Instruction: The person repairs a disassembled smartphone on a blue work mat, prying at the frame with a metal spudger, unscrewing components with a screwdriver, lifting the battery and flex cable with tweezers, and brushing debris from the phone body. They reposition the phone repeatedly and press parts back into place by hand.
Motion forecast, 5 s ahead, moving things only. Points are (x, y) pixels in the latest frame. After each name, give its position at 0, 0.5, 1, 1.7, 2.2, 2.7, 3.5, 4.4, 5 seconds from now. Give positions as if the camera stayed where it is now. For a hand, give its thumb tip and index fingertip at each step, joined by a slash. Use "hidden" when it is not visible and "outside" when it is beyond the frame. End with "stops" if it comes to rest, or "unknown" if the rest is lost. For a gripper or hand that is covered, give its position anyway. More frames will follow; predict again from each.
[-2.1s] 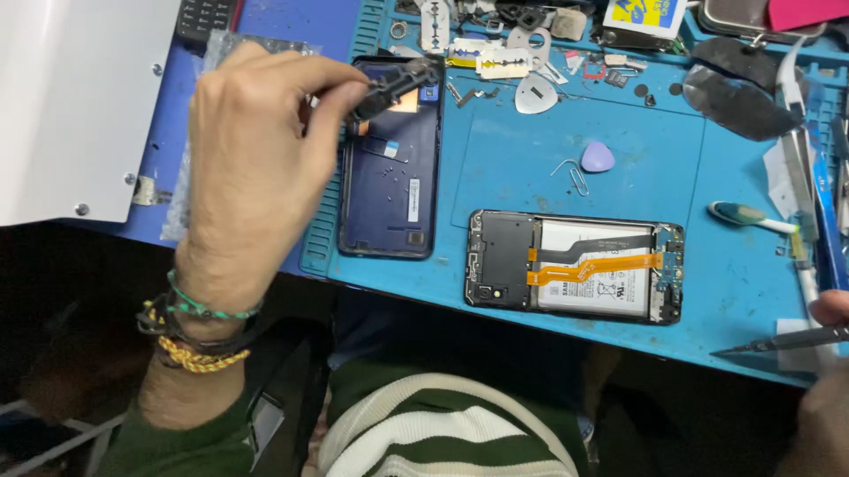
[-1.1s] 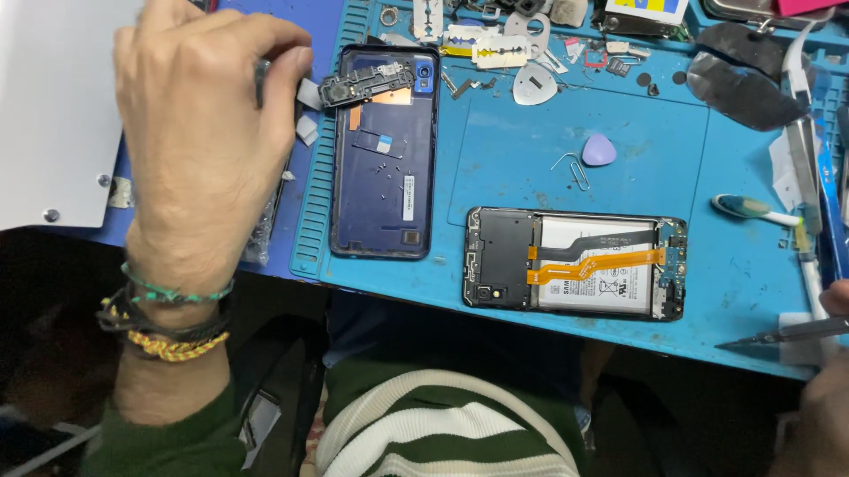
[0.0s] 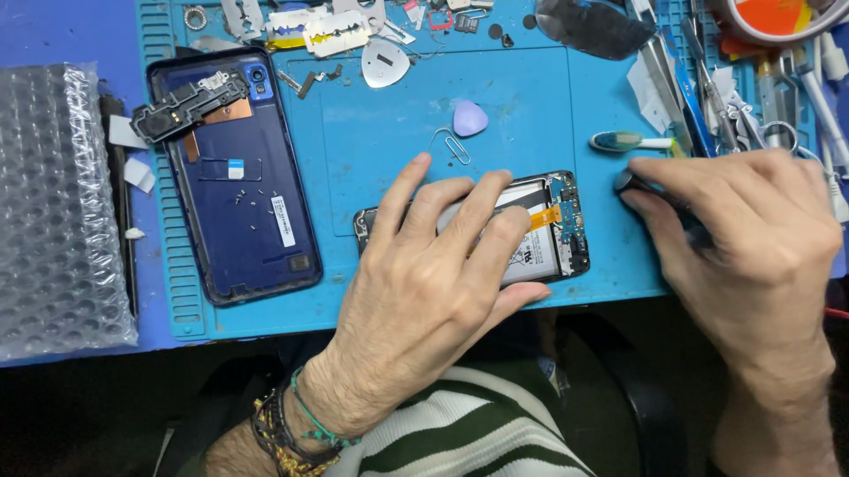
dark precision screwdriver: (677, 212) (685, 193) stops
short white and green toothbrush: (633, 142) (628, 141) (657, 254) (583, 206) (597, 243) (612, 243) (605, 221) (623, 267) (665, 208)
left hand: (542, 288)/(515, 216) (543, 285)/(526, 197) (544, 273)/(550, 201) (530, 275)/(538, 199) (537, 277)/(545, 203) (551, 280)/(563, 204) (561, 281)/(570, 209) (565, 278)/(570, 217) (536, 295)/(526, 181)
right hand: (640, 193)/(648, 162) (662, 138)/(638, 113) (656, 277)/(667, 233) (585, 226)/(593, 201) (602, 267)/(615, 245) (624, 264)/(632, 252) (619, 242)/(628, 233) (646, 289)/(649, 274) (685, 232)/(684, 208)

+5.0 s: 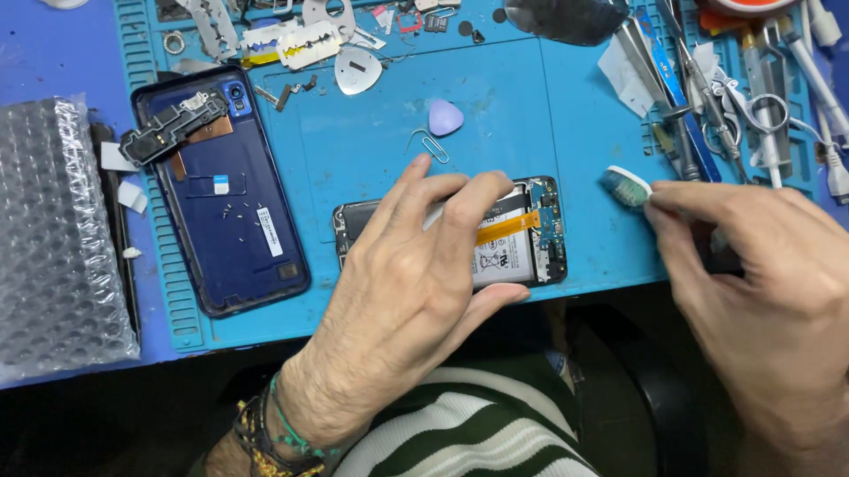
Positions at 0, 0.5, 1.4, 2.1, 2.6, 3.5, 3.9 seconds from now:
opened smartphone body with exposed battery: (450, 241) (446, 243) (445, 248) (450, 247) (442, 252) (446, 254) (459, 282)
short white and green toothbrush: (645, 195) (618, 197) (618, 197) (618, 197) (616, 211) (648, 211) (648, 211)
metal spudger with flat blades: (707, 99) (707, 99) (707, 99) (707, 99) (707, 99) (717, 51) outside
left hand: (518, 290)/(497, 178) (521, 290)/(510, 183) (519, 293)/(506, 204) (526, 292)/(514, 193) (509, 267)/(531, 221) (465, 291)/(533, 204) (480, 350)/(545, 224)
right hand: (666, 218)/(662, 194) (588, 250)/(581, 204) (593, 299)/(554, 212) (592, 301)/(556, 211) (625, 230)/(634, 190) (747, 83)/(769, 63) outside

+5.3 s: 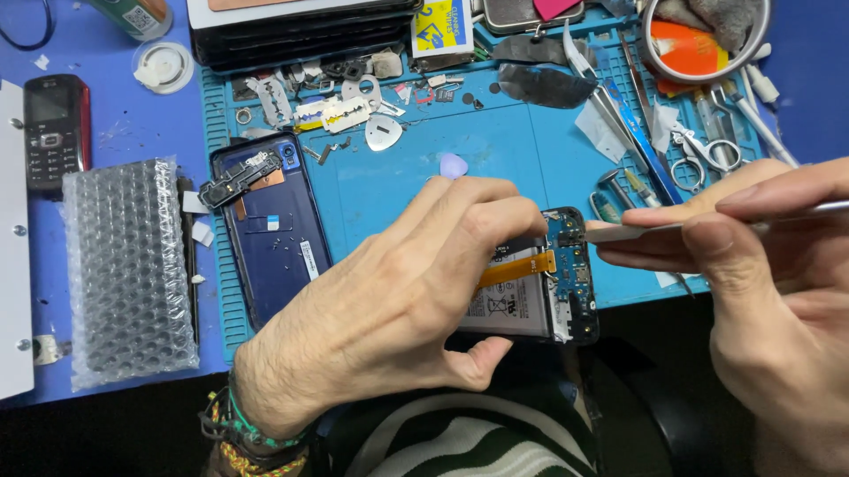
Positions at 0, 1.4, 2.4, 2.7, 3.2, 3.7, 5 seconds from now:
opened smartphone body with exposed battery: (458, 276) (451, 280) (445, 274) stops
metal spudger with flat blades: (756, 219) (751, 198) (731, 201) (737, 231) (729, 254) (723, 250) (721, 254)
left hand: (487, 341)/(528, 214) (475, 339)/(582, 216) (467, 337)/(560, 224) (464, 339)/(554, 228) (468, 339)/(554, 228) (465, 336)/(551, 226) (463, 345)/(560, 244)
right hand: (712, 213)/(742, 188) (740, 198)/(729, 161) (720, 204)/(712, 170) (731, 227)/(692, 191) (715, 253)/(739, 218) (713, 247)/(734, 213) (690, 253)/(723, 211)

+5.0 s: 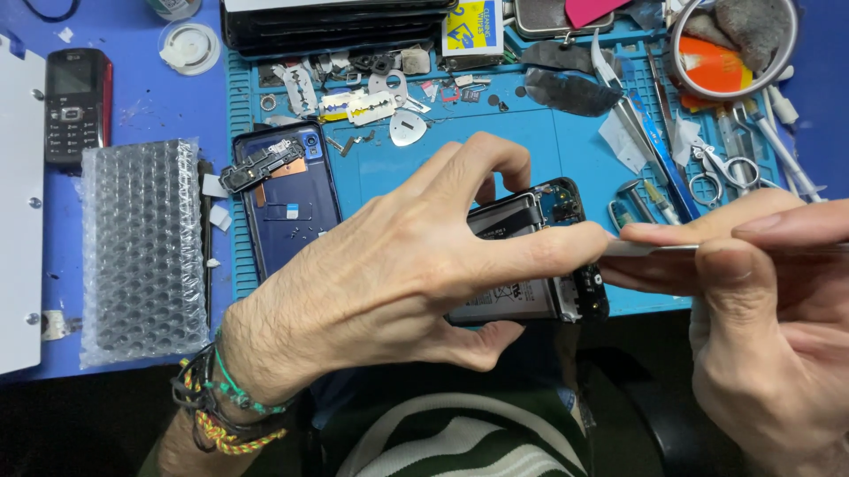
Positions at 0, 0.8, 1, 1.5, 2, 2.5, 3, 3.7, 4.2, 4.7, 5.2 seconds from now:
opened smartphone body with exposed battery: (468, 264) (473, 265) (473, 265) (474, 264) (473, 263) (468, 263) (473, 261) (480, 258) (490, 267) stops
metal spudger with flat blades: (772, 248) (765, 236) (765, 241) (764, 241) (762, 240) (756, 242) (762, 211) (756, 178) (722, 203) (684, 182) (687, 212)
left hand: (484, 338)/(595, 238) (494, 324)/(585, 197) (492, 328)/(589, 211) (499, 328)/(582, 187) (492, 329)/(584, 210) (493, 328)/(579, 203) (499, 326)/(588, 195) (501, 323)/(588, 197) (510, 299)/(580, 193) (509, 306)/(553, 208) (513, 307)/(544, 205)
right hand: (723, 255)/(757, 215) (715, 238)/(741, 205) (716, 242)/(747, 216) (721, 243)/(749, 213) (721, 241)/(752, 210) (704, 247)/(738, 214) (720, 216)/(735, 184) (688, 178)/(713, 155) (636, 217)/(664, 200) (626, 203)/(643, 189) (613, 216)/(650, 192)

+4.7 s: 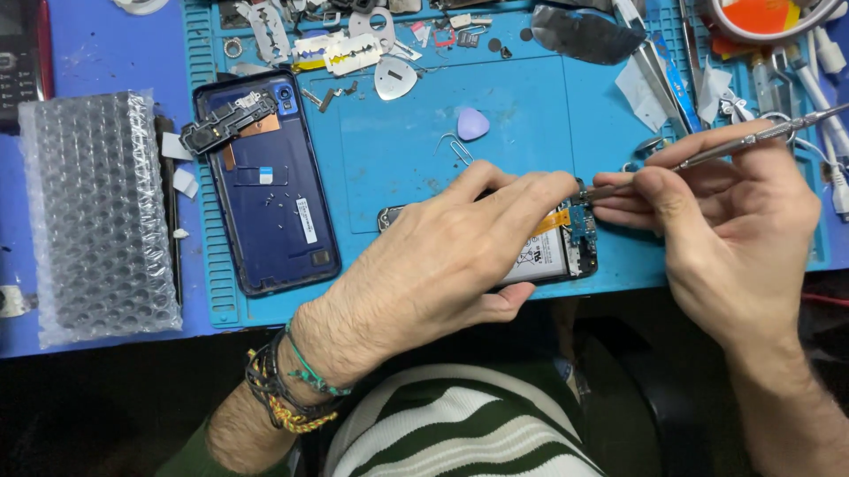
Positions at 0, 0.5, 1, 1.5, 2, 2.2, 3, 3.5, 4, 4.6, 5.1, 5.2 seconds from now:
metal spudger with flat blades: (723, 150) (728, 189) (717, 179) (653, 184) stops
left hand: (509, 288)/(566, 180) (514, 288)/(555, 175) (524, 289)/(546, 187) (558, 221)/(553, 217) (572, 219)/(558, 226) (572, 218)/(555, 231) (571, 226)/(557, 225) (569, 219)/(556, 195) (520, 212)/(536, 165) (502, 230)/(535, 173) (530, 231)/(548, 185) (521, 229)/(540, 182)
right hand: (647, 172)/(669, 156) (633, 188)/(682, 161) (732, 204)/(738, 177) (607, 276)/(618, 168) (613, 274)/(610, 159) (613, 268)/(603, 162) (615, 274)/(612, 175) (612, 277)/(617, 173) (599, 267)/(607, 174) (595, 263)/(609, 186) (596, 264)/(601, 192) (598, 264)/(596, 195)

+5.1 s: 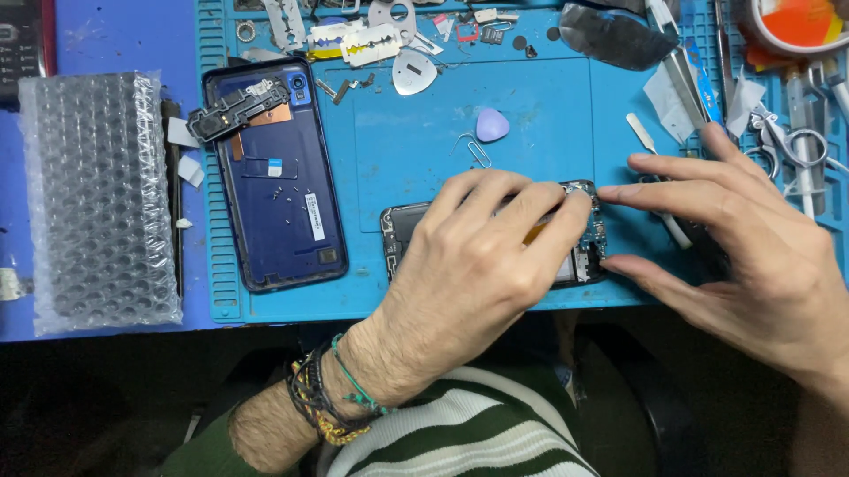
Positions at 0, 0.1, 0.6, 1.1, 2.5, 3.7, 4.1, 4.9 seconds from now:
metal spudger with flat blades: (685, 189) (685, 189) (685, 189) (688, 196) (640, 330) (585, 331) (607, 346) (568, 330)
left hand: (556, 235)/(580, 188) (547, 232)/(572, 184) (550, 242)/(579, 194) (555, 249)/(568, 232) (555, 299)/(551, 233) (542, 276)/(548, 232) (537, 273)/(537, 248) (538, 271)/(539, 251)
right hand: (616, 270)/(632, 197) (619, 270)/(626, 200) (650, 239)/(662, 185) (709, 220)/(712, 188) (620, 314)/(609, 292) (593, 310)/(565, 297) (600, 345)/(582, 330) (586, 309)/(560, 297)

